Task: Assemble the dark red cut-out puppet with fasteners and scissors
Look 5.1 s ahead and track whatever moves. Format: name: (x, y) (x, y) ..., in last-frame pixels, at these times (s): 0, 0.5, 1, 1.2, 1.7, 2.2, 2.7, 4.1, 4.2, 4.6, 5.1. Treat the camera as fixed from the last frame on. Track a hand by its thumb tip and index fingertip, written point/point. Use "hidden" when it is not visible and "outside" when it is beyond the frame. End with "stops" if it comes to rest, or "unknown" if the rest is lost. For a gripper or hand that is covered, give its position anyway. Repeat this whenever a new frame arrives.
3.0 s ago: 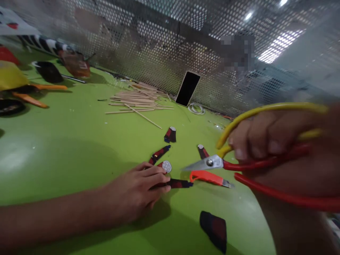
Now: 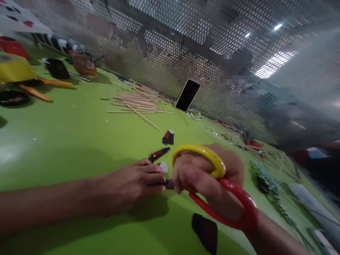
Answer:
red and yellow scissors: (207, 184) (234, 207) (247, 219) (249, 222) (247, 219) stops
dark red cut-out puppet: (157, 169) (158, 170) (158, 169) (157, 169) (157, 169) (157, 169) (157, 168) (157, 166) (156, 165) (153, 165) (165, 167)
left hand: (158, 193)/(165, 194) (151, 192)/(168, 191) (148, 187)/(168, 189) (145, 187)/(167, 189) (157, 190)/(170, 190) (154, 191)/(171, 190) (156, 196)/(168, 190) unknown

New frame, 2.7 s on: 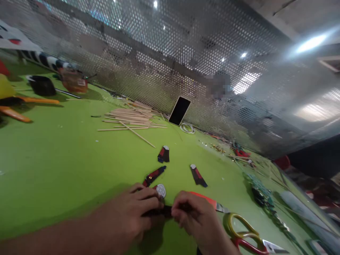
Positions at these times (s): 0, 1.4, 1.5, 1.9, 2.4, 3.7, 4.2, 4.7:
dark red cut-out puppet: (154, 192) (154, 191) (153, 189) (150, 189) (163, 191) (151, 207) (154, 213) (151, 223)
right hand: (170, 216)/(173, 221) (170, 211)/(169, 225) (171, 211)/(169, 226) (172, 211)/(172, 227) (173, 213)/(179, 225) (176, 221)/(177, 227) (181, 210)/(177, 213) (182, 211)/(174, 222)

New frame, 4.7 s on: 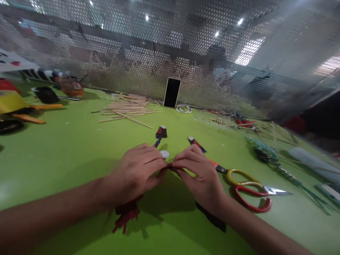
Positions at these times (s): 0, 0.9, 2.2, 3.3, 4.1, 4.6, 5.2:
dark red cut-out puppet: (148, 174) (140, 185) (134, 187) (144, 179) (151, 161) (155, 163) (146, 170)
left hand: (165, 166)/(168, 169) (163, 168)/(166, 171) (160, 174)/(162, 177) (162, 171)/(165, 176) (160, 170)/(160, 180) (164, 169)/(161, 180) (151, 178)/(149, 170)
right hand: (174, 163)/(167, 170) (170, 172)/(169, 170) (172, 169)/(167, 176) (173, 170)/(166, 174) (172, 172)/(165, 181) (175, 174)/(167, 180) (199, 142)/(201, 159)

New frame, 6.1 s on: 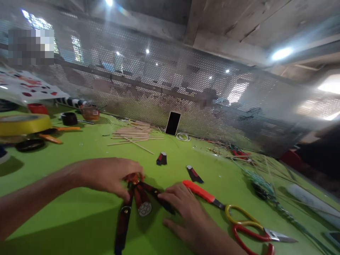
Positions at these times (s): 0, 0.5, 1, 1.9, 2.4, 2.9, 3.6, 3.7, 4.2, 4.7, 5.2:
dark red cut-out puppet: (138, 191) (141, 190) (145, 189) (149, 185) (152, 185) (156, 184) (155, 186) (155, 186) (154, 186) (157, 186) (160, 186)
small brass fastener: (126, 210) (125, 197) (129, 200) (133, 195) (136, 194) hidden hidden hidden hidden hidden hidden
left hand: (132, 185)/(134, 178) (120, 218)/(151, 190) (125, 219)/(152, 187) (123, 207)/(142, 196) (131, 210)/(145, 197) (132, 212)/(144, 201) (139, 213)/(143, 198) (140, 215)/(142, 199) (148, 203)/(141, 193) (147, 204)/(145, 193) (140, 207)/(147, 200)
right hand: (166, 220)/(159, 197) (163, 220)/(153, 212) (158, 226)/(151, 209) (158, 228)/(152, 202) (157, 222)/(155, 205) (158, 217)/(157, 203) (157, 219)/(157, 205) (157, 220)/(157, 205) (159, 219)/(156, 205) (160, 214)/(160, 203) (162, 214)/(160, 206)

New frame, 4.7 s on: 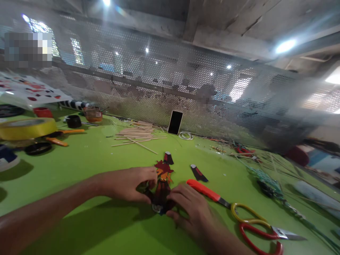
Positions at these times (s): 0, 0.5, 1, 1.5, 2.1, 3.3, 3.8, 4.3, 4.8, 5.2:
left hand: (153, 204)/(151, 193) (146, 207)/(153, 200) (152, 202)/(149, 196) (165, 203)/(161, 201) (156, 204)/(159, 197) (154, 202)/(166, 177) (152, 185)/(150, 186) (142, 212)/(145, 215) (145, 219)/(159, 199) (148, 213)/(154, 195)
right hand: (166, 213)/(166, 202) (168, 213)/(166, 206) (169, 219)/(166, 208) (164, 199)/(166, 205) (169, 195)/(169, 205) (167, 187)/(163, 189) (164, 189)/(160, 188) (161, 188)/(158, 189) (165, 189)/(160, 191) (166, 190)/(160, 188)

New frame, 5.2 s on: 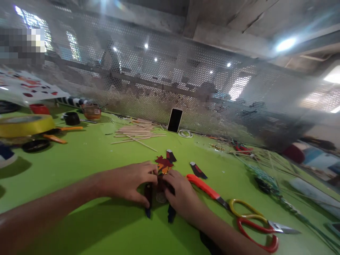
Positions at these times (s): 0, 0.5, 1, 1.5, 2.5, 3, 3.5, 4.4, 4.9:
dark red cut-out puppet: (160, 181) (163, 179) (165, 177) (163, 178) (164, 175) (165, 172) (166, 162) (163, 166) (165, 167)
left hand: (149, 209)/(154, 192) (148, 201)/(159, 184) (152, 197)/(155, 187) (142, 187)/(150, 191) (147, 184)/(143, 181) (142, 175)/(141, 176) (145, 164)/(147, 162) (154, 165)/(145, 170) (153, 170)/(142, 176)
right hand: (166, 186)/(160, 185) (180, 195)/(167, 195) (176, 197)/(168, 191) (187, 193)/(174, 199) (183, 189)/(174, 182) (181, 184)/(174, 177) (178, 175)/(173, 169) (179, 174)/(175, 166) (181, 176)/(175, 166)

